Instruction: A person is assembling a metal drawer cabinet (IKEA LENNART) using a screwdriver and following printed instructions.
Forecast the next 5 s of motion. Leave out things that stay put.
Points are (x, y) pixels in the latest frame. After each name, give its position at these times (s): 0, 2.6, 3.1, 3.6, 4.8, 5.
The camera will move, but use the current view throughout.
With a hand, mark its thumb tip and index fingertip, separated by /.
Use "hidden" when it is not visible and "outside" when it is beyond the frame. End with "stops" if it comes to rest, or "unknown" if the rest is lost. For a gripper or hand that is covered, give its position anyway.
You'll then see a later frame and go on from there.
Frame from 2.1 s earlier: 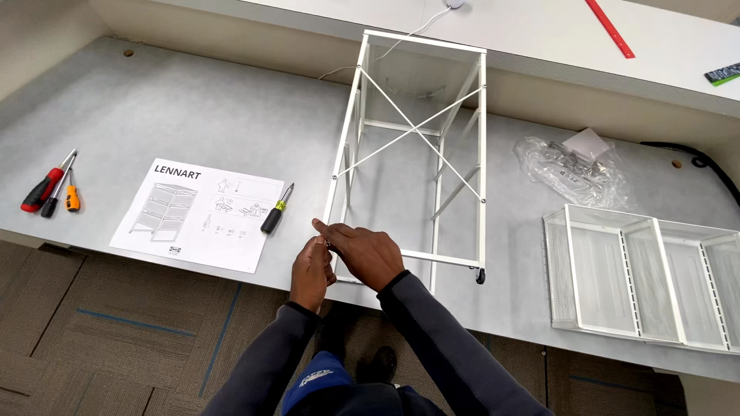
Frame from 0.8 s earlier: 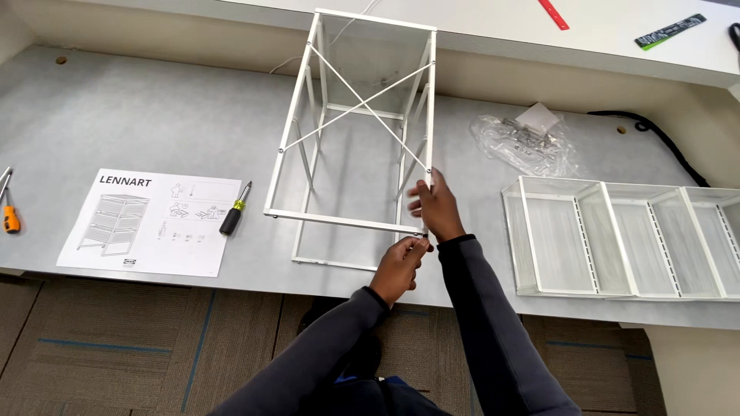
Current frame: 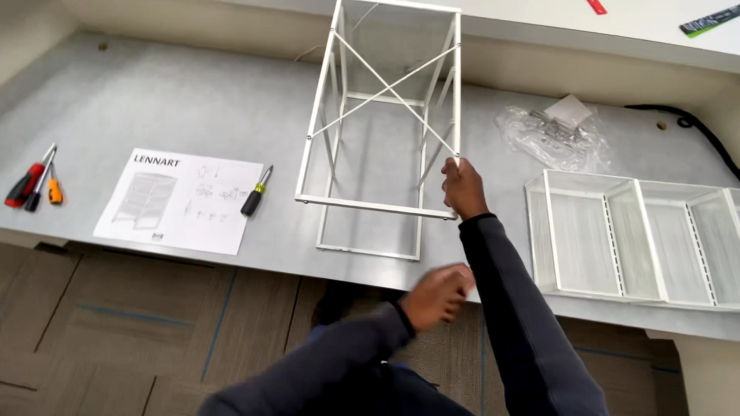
white metal cabinet frame: (385, 118) (416, 139) stops
black and yellow-green screwdriver: (256, 193) (256, 193) (256, 193) (256, 193) (252, 164) (242, 138)
left hand: (458, 267)/(469, 285) (235, 222)/(230, 217) (274, 206)/(272, 201) (286, 217)/(288, 215) (235, 154)/(241, 155) (246, 123)/(243, 118)

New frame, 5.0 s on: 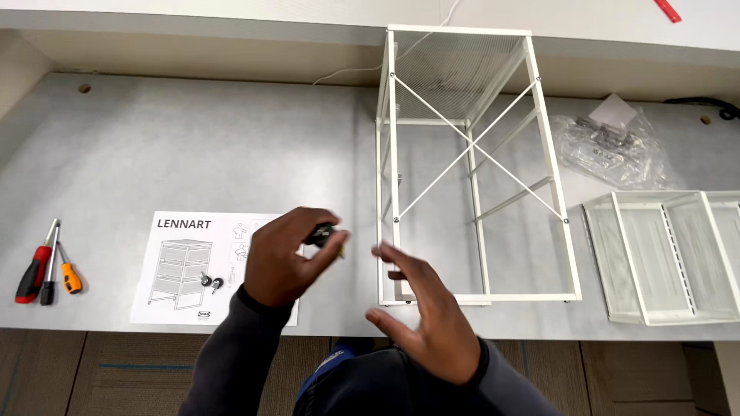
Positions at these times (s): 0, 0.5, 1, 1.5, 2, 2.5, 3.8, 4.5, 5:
black and yellow-green screwdriver: (325, 237) (431, 171) (417, 181) (416, 194) (416, 208) (417, 200) (411, 193) (414, 191) (414, 184)
left hand: (345, 234)/(338, 226) (464, 175)/(454, 149) (443, 188)/(437, 162) (438, 199)/(402, 186) (413, 211)/(440, 196) (415, 207)/(432, 187) (406, 201)/(427, 190) (425, 195)/(412, 167) (420, 210)/(423, 164)
right hand: (369, 313)/(382, 249) (397, 195)/(404, 188) (398, 202)/(405, 197) (391, 217)/(393, 205) (390, 215)/(389, 195) (388, 216)/(385, 206) (385, 210)/(382, 194) (382, 203)/(381, 201) (383, 202)/(385, 192)

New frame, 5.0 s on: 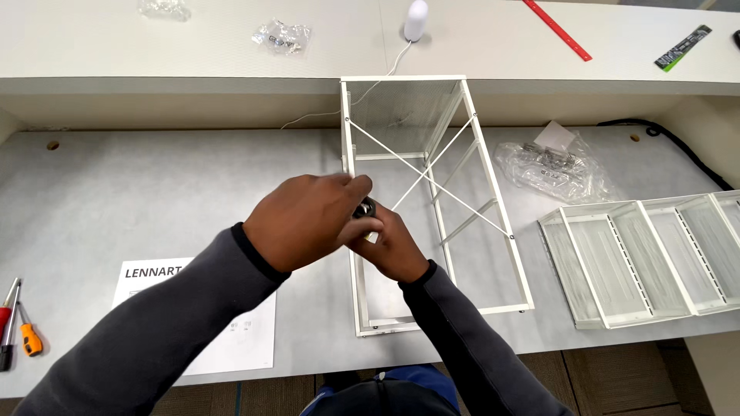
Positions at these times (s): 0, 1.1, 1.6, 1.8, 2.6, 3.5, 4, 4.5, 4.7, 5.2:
black and yellow-green screwdriver: (365, 215) (364, 222) (388, 226) (384, 236) (479, 293) (592, 232) (579, 222) (577, 221) (577, 219) (555, 218)
left hand: (370, 238)/(369, 197) (363, 255)/(359, 246) (370, 246)/(367, 234) (368, 252)/(364, 244) (231, 314)/(233, 312) (491, 264)/(486, 228) (510, 259)/(506, 231) (510, 255)/(507, 229) (510, 255)/(508, 230) (488, 249)/(510, 228)
right hand: (342, 233)/(344, 224) (341, 237)/(347, 198) (358, 221)/(374, 190) (366, 232)/(381, 181) (511, 266)/(484, 256) (626, 219)/(604, 218) (595, 208)/(574, 207) (584, 211)/(562, 210) (582, 209)/(561, 209) (555, 224)/(552, 206)

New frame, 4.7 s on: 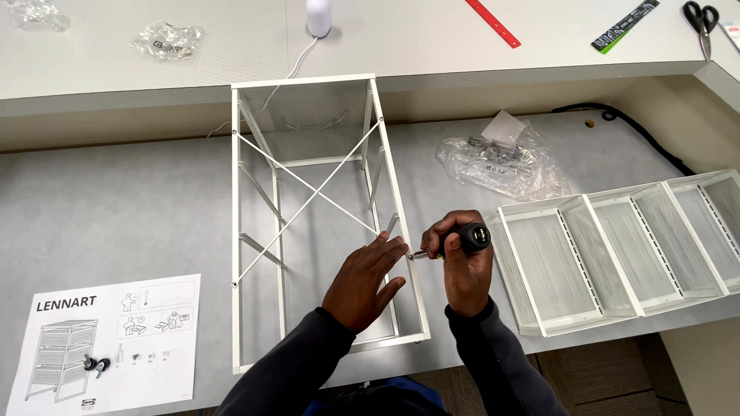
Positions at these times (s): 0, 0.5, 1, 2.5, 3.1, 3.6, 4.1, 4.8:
black and yellow-green screwdriver: (456, 243) (432, 242) (433, 230) (407, 235) (409, 243) (417, 236) (422, 238) (426, 236)
left hand: (405, 278)/(408, 248) (385, 271)/(409, 246) (396, 226)/(416, 200) (424, 213)/(429, 204) (440, 222)/(436, 208) (439, 232)/(431, 206) (444, 238)/(433, 211) (422, 244)/(450, 224)
right hand: (455, 233)/(443, 230) (426, 251)/(434, 226) (439, 238)/(416, 223) (390, 251)/(393, 236) (388, 260)/(389, 225) (393, 246)/(395, 241) (394, 240)/(393, 233) (397, 248)/(394, 225)

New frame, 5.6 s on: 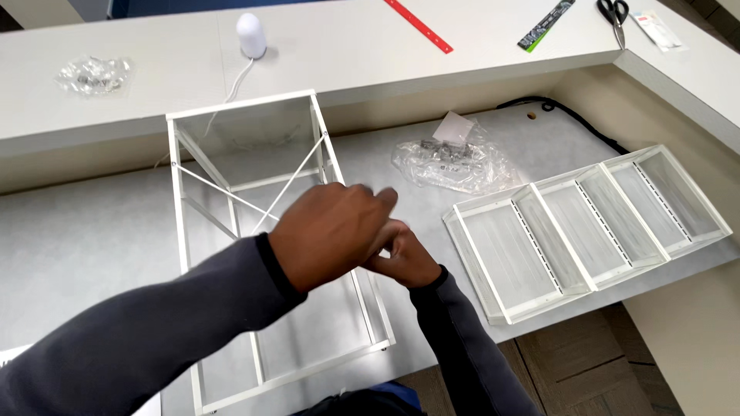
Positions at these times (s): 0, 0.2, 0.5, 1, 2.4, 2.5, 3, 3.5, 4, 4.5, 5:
black and yellow-green screwdriver: (380, 246) (381, 243) (379, 233) (385, 233) (391, 223) (396, 220) (430, 230) (434, 248) (380, 263) (183, 112) (154, 113)
left hand: (386, 242)/(379, 216) (383, 239)/(379, 219) (393, 263)/(387, 218) (396, 254)/(389, 218) (374, 266)/(371, 261) (376, 265)/(372, 259) (181, 311)/(182, 303) outside (128, 320)/(116, 309) (207, 184)/(186, 164) (201, 183)/(183, 169)
right hand: (360, 254)/(357, 239) (357, 255)/(356, 238) (359, 262)/(354, 243) (361, 256)/(357, 238) (375, 229)/(373, 208) (384, 222)/(384, 203) (443, 210)/(435, 212) (444, 227)/(439, 233) (389, 242)/(381, 248) (164, 93)/(183, 92) (127, 102)/(148, 103)

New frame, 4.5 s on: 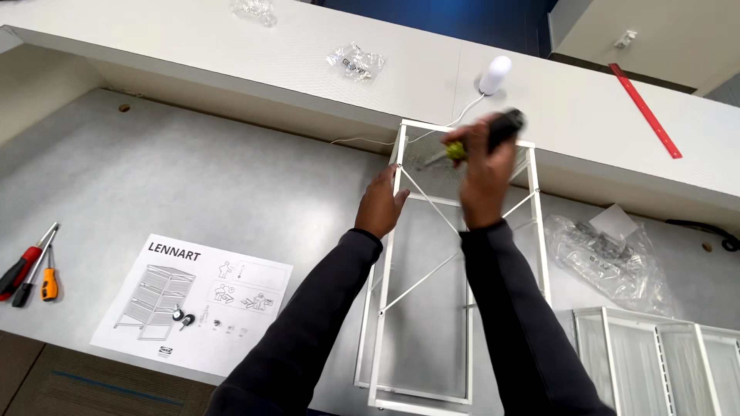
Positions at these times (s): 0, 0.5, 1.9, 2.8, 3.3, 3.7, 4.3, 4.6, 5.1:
black and yellow-green screwdriver: (476, 141) (426, 124) (414, 118) (411, 121) (410, 121) (408, 115) (410, 125) (413, 115) (402, 119)
left hand: (406, 189)/(396, 164) (405, 187)/(393, 167) (422, 117)/(433, 97) (431, 106)/(424, 93) (419, 116)/(412, 100) (412, 117)/(406, 104) (420, 122)/(411, 105) (411, 130)/(428, 99) (405, 82)/(410, 62)
right hand: (479, 123)/(481, 124) (417, 109)/(421, 113) (393, 133)/(397, 118) (392, 130)/(392, 122) (391, 134)/(393, 121) (385, 132)/(388, 122) (391, 137)/(393, 130) (392, 136)/(392, 123) (386, 137)/(397, 112)

